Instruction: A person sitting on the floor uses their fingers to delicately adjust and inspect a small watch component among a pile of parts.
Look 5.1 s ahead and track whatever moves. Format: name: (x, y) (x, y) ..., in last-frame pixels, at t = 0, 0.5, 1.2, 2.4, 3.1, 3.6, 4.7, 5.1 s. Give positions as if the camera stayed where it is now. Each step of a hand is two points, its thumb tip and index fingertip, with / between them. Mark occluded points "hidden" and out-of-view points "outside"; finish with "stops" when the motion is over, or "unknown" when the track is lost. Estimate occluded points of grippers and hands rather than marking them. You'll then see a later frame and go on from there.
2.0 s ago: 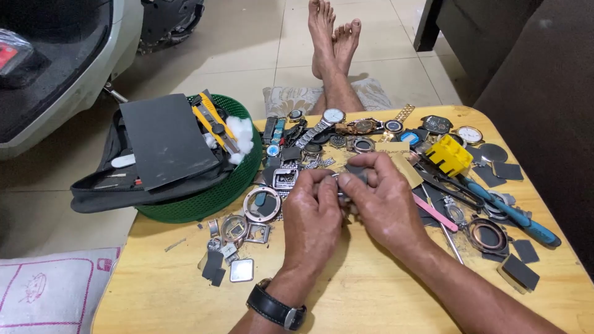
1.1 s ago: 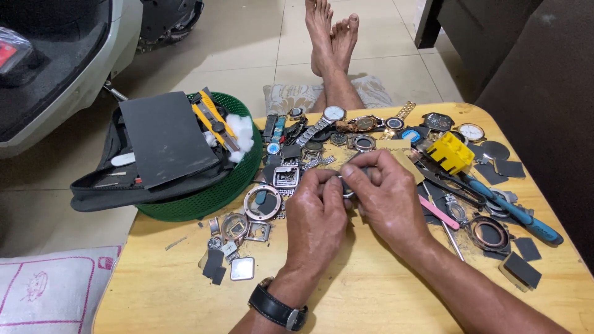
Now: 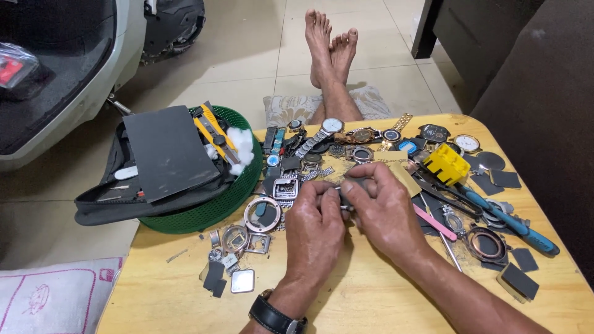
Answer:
round silver watch case: (343, 199) (344, 200) (342, 198) (342, 212) (345, 205) stops
small dark sandpaper piece: (357, 186) (356, 186) (357, 187) (363, 198) (361, 186) (356, 188) (361, 187) (361, 189)
left hand: (337, 195)/(341, 190) (336, 198)/(339, 191) (336, 197)/(341, 193) (331, 202)/(338, 207) (336, 204)/(343, 199) stops
right hand: (346, 190)/(350, 176) (347, 192)/(349, 177) (346, 189)/(346, 181) (347, 200)/(342, 200) (349, 188)/(351, 177) (347, 196)/(352, 178) (346, 190)/(349, 179) (346, 193)/(348, 188)

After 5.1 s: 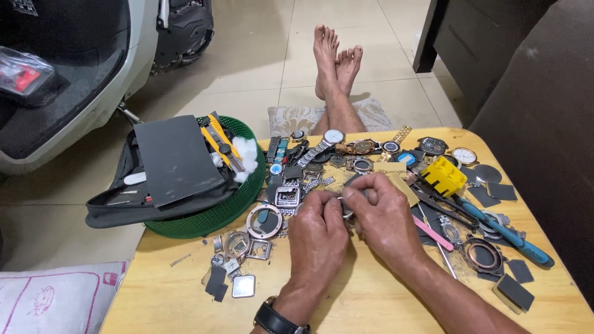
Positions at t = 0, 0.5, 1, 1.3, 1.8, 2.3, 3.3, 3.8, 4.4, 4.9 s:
small dark sandpaper piece: (362, 194) (363, 192) (359, 193) (355, 181) (355, 182) (363, 183) (361, 184) (354, 188) (362, 185) (356, 188)
right hand: (347, 197)/(349, 193) (348, 193)/(351, 184) (348, 195)/(349, 187) (343, 201)/(343, 196) (348, 194)/(357, 193) (349, 188)/(355, 177) (351, 184)/(356, 175) (344, 196)/(351, 179) (354, 183)/(358, 177) (349, 190)/(355, 179)

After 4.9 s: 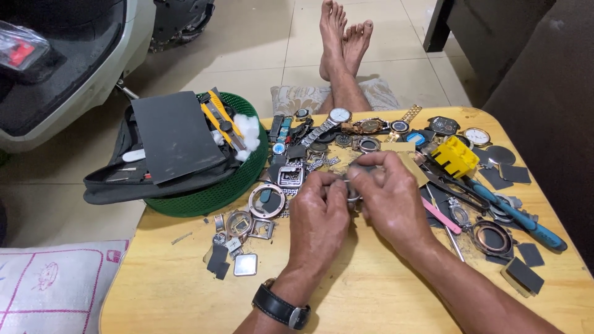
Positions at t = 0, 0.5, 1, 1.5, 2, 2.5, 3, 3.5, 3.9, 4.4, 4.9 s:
left hand: (337, 187)/(345, 185) (347, 189)/(350, 186) (341, 187)/(350, 190) (342, 186)/(353, 188) (356, 190)/(361, 196) (343, 182)/(354, 194) (340, 177)/(348, 191) (349, 182)/(355, 189) (348, 187)/(352, 182) (345, 189)/(351, 189) (343, 188)/(351, 189)
right hand: (355, 173)/(361, 163) (359, 164)/(368, 160) (345, 165)/(349, 160) (358, 161)/(360, 159) (357, 159)/(362, 156) (361, 160)/(362, 161) (365, 167)/(367, 154) (357, 169)/(366, 155) (360, 172)/(358, 156) (358, 178)/(356, 161) (357, 179)/(357, 165)

